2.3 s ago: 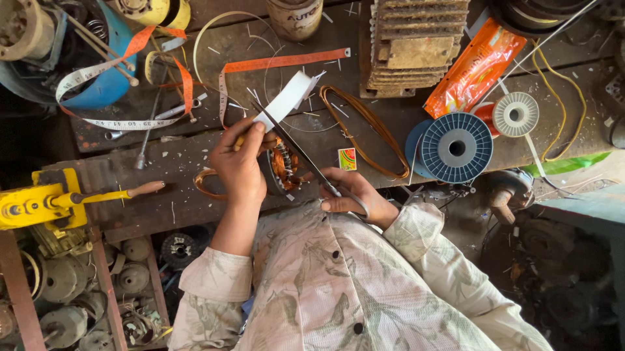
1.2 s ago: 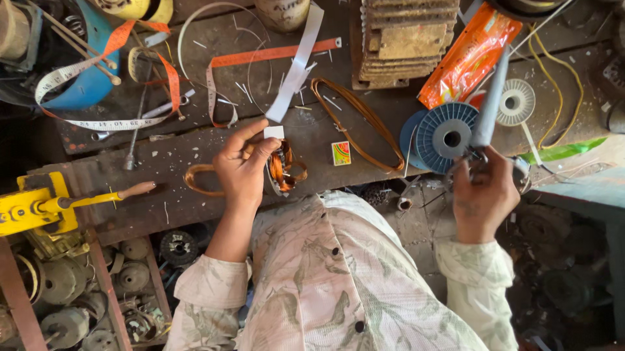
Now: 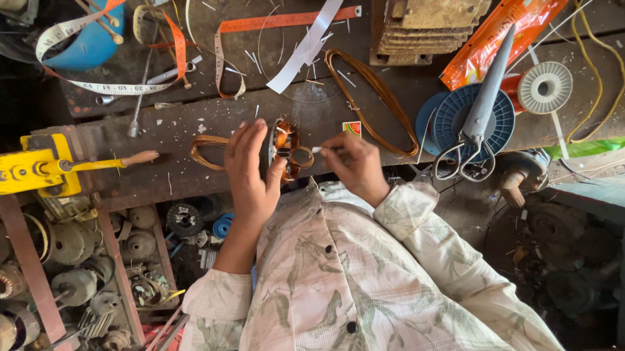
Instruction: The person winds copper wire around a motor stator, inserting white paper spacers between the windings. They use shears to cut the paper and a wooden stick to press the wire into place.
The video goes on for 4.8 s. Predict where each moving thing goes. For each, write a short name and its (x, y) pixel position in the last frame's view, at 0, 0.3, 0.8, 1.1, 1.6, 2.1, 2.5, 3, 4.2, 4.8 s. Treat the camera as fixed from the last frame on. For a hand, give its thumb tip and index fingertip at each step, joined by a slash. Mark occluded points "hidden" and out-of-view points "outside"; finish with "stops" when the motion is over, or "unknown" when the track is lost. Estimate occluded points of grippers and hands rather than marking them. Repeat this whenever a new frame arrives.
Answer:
motor stator with copper windings: (281, 151) (282, 158) (287, 163) (288, 165) (287, 164) (286, 165) (286, 164) (288, 164) (287, 158) (285, 172)
copper wire coil loop: (210, 152) (210, 152) (210, 152) (210, 152) (210, 152) (210, 152) (210, 152) (210, 152) (214, 174) (228, 191)
left hand: (283, 155)/(263, 127) (276, 177)/(270, 149) (287, 187)/(283, 161) (283, 187)/(280, 162) (285, 187)/(281, 161) (282, 187)/(280, 162) (282, 187)/(281, 163) (282, 185)/(284, 162) (259, 179)/(260, 168) (242, 212)/(232, 202)
right hand: (325, 150)/(325, 144) (301, 171)/(300, 162) (300, 172)/(303, 167) (298, 174)/(302, 168) (299, 170)/(303, 164) (297, 175)/(297, 170) (301, 171)/(302, 166) (299, 175)/(305, 168) (289, 197)/(296, 166) (295, 211)/(302, 181)

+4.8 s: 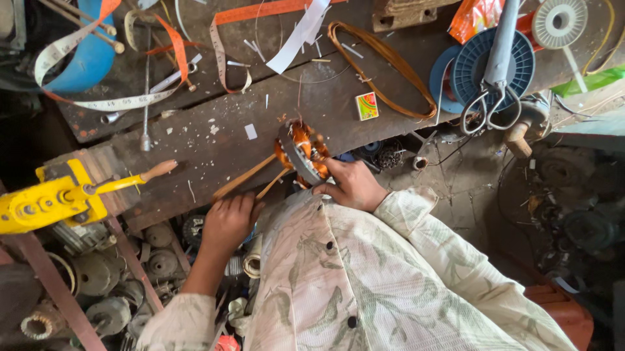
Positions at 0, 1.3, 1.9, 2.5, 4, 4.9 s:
copper wire coil loop: (246, 182) (229, 189) (229, 189) (228, 184) hidden hidden
left hand: (260, 204)/(249, 195) (291, 150)/(279, 118) (291, 143)/(284, 116) (284, 162)/(268, 140) (268, 148)/(276, 141) (287, 143)/(285, 133)
right hand: (316, 194)/(318, 163) (313, 136)/(319, 133) (318, 141)/(321, 138) (312, 142)/(323, 137) (320, 150)/(314, 144) (330, 128)/(324, 115)

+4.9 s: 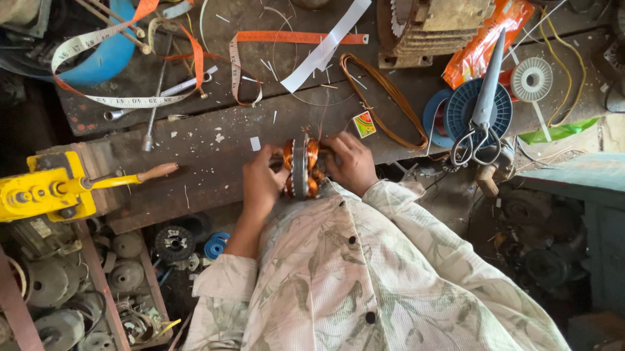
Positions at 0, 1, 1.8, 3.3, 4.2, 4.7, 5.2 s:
motor stator with copper windings: (301, 168) (292, 157) (286, 154) (302, 163) (300, 165) (296, 174) (302, 173)
left hand: (285, 164)/(284, 154) (293, 162)/(286, 152) (284, 162)/(281, 149) (292, 161)/(282, 134) (296, 180)/(295, 168) (297, 195)/(296, 177) (302, 188)/(294, 172)
right hand: (328, 153)/(324, 141) (324, 149)/(325, 143) (304, 148)/(306, 137) (337, 163)/(332, 156) (326, 176)/(322, 165) (329, 179)/(324, 170) (326, 173)/(324, 164)

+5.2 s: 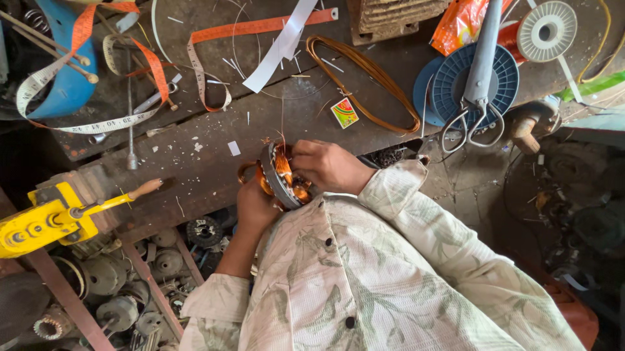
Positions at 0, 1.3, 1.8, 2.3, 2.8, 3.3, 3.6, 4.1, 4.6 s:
motor stator with copper windings: (281, 175) (277, 168) (275, 170) (283, 166) (287, 164) (277, 161) (275, 161) (277, 152) (273, 152)
left hand: (287, 188)/(277, 172) (277, 189)/(272, 172) (271, 203)/(276, 184) (241, 185)/(231, 154) (291, 172)/(231, 139) (272, 161)/(264, 146) (274, 157)/(260, 139) (276, 153)/(262, 146) (281, 153)/(266, 132)
right hand: (302, 176)/(297, 167) (303, 172)/(299, 158) (313, 173)/(298, 166) (307, 179)/(300, 169) (296, 167)/(299, 173) (294, 155)/(300, 158) (288, 159)/(297, 134) (295, 145)/(300, 138) (291, 148)/(297, 134)

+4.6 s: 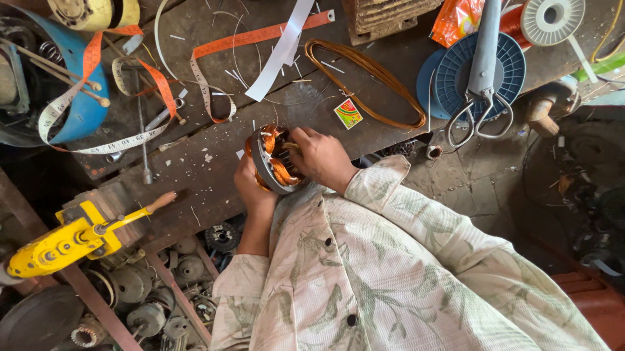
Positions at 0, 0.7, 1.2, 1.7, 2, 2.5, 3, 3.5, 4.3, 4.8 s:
left hand: (281, 161)/(265, 142) (268, 161)/(256, 147) (266, 156)/(254, 144) (270, 154)/(255, 136) (267, 158)/(255, 146) (266, 154)/(253, 140) (276, 156)/(260, 139) (279, 167)/(271, 149) (280, 165)/(262, 145) (277, 161)/(258, 140)
right hand: (292, 155)/(297, 140) (279, 150)/(284, 132) (285, 148)/(291, 133) (282, 148)/(290, 134) (280, 146)/(288, 134) (283, 142)/(289, 126) (288, 148)/(293, 134) (302, 161)/(297, 131) (296, 142)/(287, 130) (291, 145)/(291, 137)

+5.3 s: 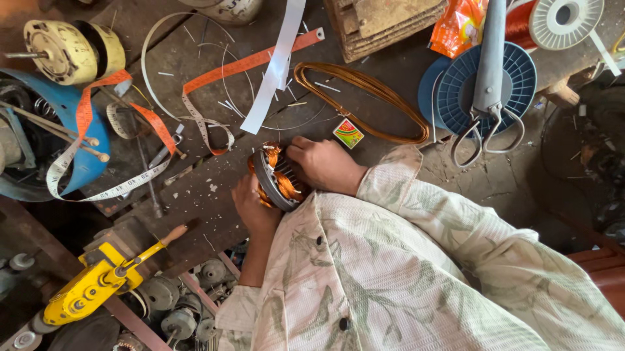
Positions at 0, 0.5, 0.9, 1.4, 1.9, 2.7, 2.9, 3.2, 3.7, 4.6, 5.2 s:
large metal shears: (488, 90) (488, 90) (488, 90) (488, 90) (488, 90) (488, 90) (488, 90) (488, 90) (488, 90) (471, 102) (368, 188)
long white paper strip: (277, 66) (277, 66) (277, 66) (277, 66) (277, 66) (277, 66) (277, 66) (277, 66) (277, 66) (236, 52) (235, 57)
left hand: (281, 184)/(265, 173) (280, 182)/(272, 172) (277, 183)/(270, 171) (276, 179)/(268, 172) (276, 182)/(271, 175) (265, 171)/(249, 156) (270, 174)/(252, 157) (273, 168)/(255, 156) (277, 171)/(245, 154) (228, 118)/(217, 110) (214, 126)/(205, 113)
right hand: (299, 172)/(292, 157) (299, 176)/(294, 165) (300, 165)/(299, 155) (297, 170)/(300, 163) (299, 174)/(297, 161) (288, 167)/(294, 157) (291, 169)/(295, 159) (287, 168)/(293, 157) (401, 182)/(400, 174) (466, 150)/(499, 117) (373, 236)/(362, 187)

